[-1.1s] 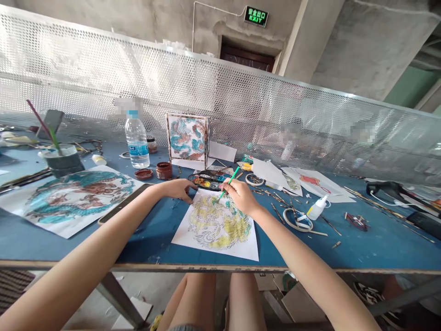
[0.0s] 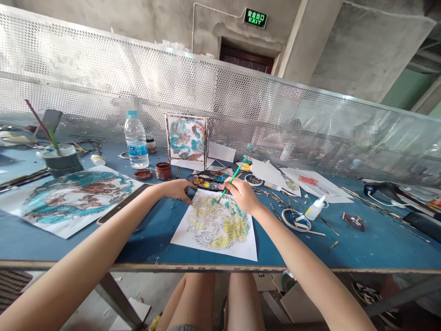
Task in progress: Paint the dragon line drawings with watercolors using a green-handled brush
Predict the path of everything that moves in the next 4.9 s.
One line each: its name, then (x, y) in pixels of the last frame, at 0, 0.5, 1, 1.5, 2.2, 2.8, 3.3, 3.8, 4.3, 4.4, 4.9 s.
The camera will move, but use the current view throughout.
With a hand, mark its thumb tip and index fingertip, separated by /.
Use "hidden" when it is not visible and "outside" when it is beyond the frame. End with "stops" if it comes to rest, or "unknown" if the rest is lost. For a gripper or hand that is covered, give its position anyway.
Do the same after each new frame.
right hand: (224, 183)/(224, 191) (221, 186)/(220, 193) (224, 183)/(224, 193) (223, 183)/(223, 193) (223, 183)/(223, 192) (223, 183)/(224, 194) (224, 183)/(221, 188) (230, 179)/(228, 186) stops

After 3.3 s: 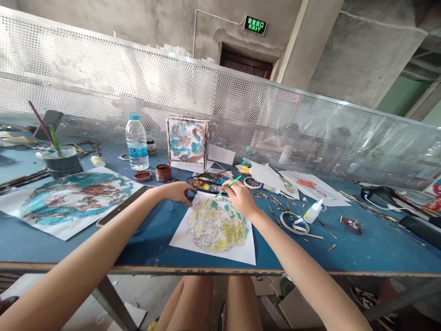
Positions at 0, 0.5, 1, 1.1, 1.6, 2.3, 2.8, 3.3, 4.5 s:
green-handled paintbrush: (227, 188) (232, 185) (233, 185) (235, 182) (235, 182) (239, 180) (243, 177) (239, 178) (223, 186)
yellow and green dragon drawing sheet: (216, 226) (216, 226) (216, 226) (216, 226) (216, 226) (216, 226) (216, 226) (219, 233) (219, 237)
left hand: (191, 206)/(197, 193) (192, 206)/(197, 192) (191, 206)/(196, 193) (191, 206)/(196, 193) (191, 207)/(197, 193) (191, 206)/(196, 193) (197, 194)/(199, 187) (201, 194)/(196, 197) (195, 210)/(195, 201)
right hand: (224, 186)/(221, 191) (230, 182)/(229, 189) (232, 182)/(230, 189) (232, 182)/(230, 189) (232, 182)/(231, 189) (235, 181)/(233, 186) (241, 175)/(237, 181) (238, 176)/(233, 178) (221, 188)/(214, 186)

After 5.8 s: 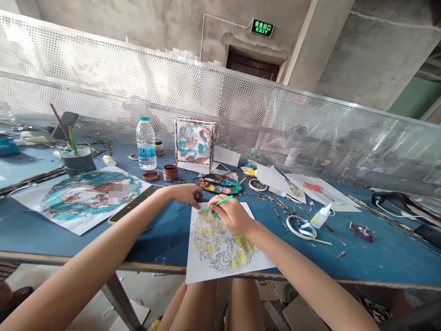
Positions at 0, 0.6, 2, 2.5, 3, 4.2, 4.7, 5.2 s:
green-handled paintbrush: (216, 204) (224, 197) (222, 198) (225, 200) stops
right hand: (213, 206)/(209, 210) (216, 202)/(212, 207) (220, 197)/(218, 203) (220, 200)/(219, 207) (223, 199)/(222, 206) (222, 202)/(223, 210) stops

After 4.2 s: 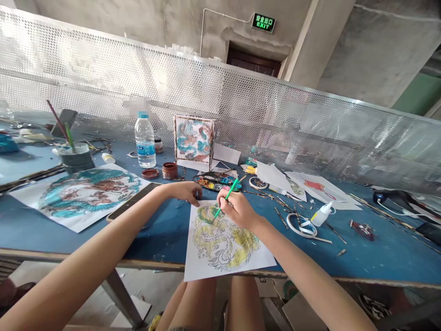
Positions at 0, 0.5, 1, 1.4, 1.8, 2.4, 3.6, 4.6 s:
green-handled paintbrush: (225, 200) (227, 199) (226, 201) (227, 200) (220, 204) (220, 205) (218, 206) (236, 188)
right hand: (220, 200)/(222, 208) (221, 199)/(222, 207) (221, 200)/(222, 208) (222, 198)/(222, 207) (216, 203)/(215, 210) (214, 207)/(214, 214) (216, 205)/(213, 214) (231, 188)/(227, 193)

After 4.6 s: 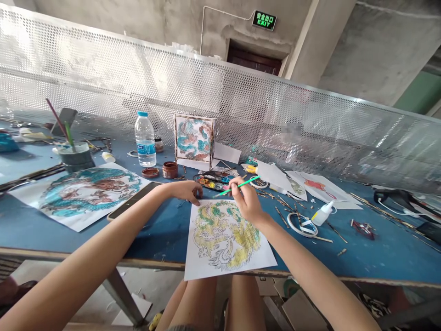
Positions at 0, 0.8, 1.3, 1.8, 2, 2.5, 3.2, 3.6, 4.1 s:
green-handled paintbrush: (237, 187) (229, 187) (231, 183) (229, 201) (228, 201) (226, 203) (223, 204) stops
right hand: (232, 187)/(228, 192) (228, 188)/(221, 187) (231, 184)/(224, 183) (228, 197)/(225, 205) (225, 198)/(223, 207) (223, 201)/(219, 209) stops

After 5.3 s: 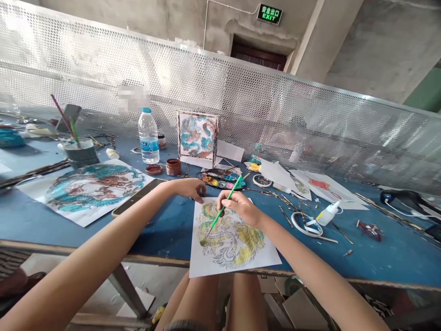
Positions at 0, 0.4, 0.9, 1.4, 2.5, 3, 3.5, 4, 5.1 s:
green-handled paintbrush: (222, 210) (221, 206) (222, 207) (222, 209) (228, 201) (227, 199) (225, 202) (220, 208) (224, 209)

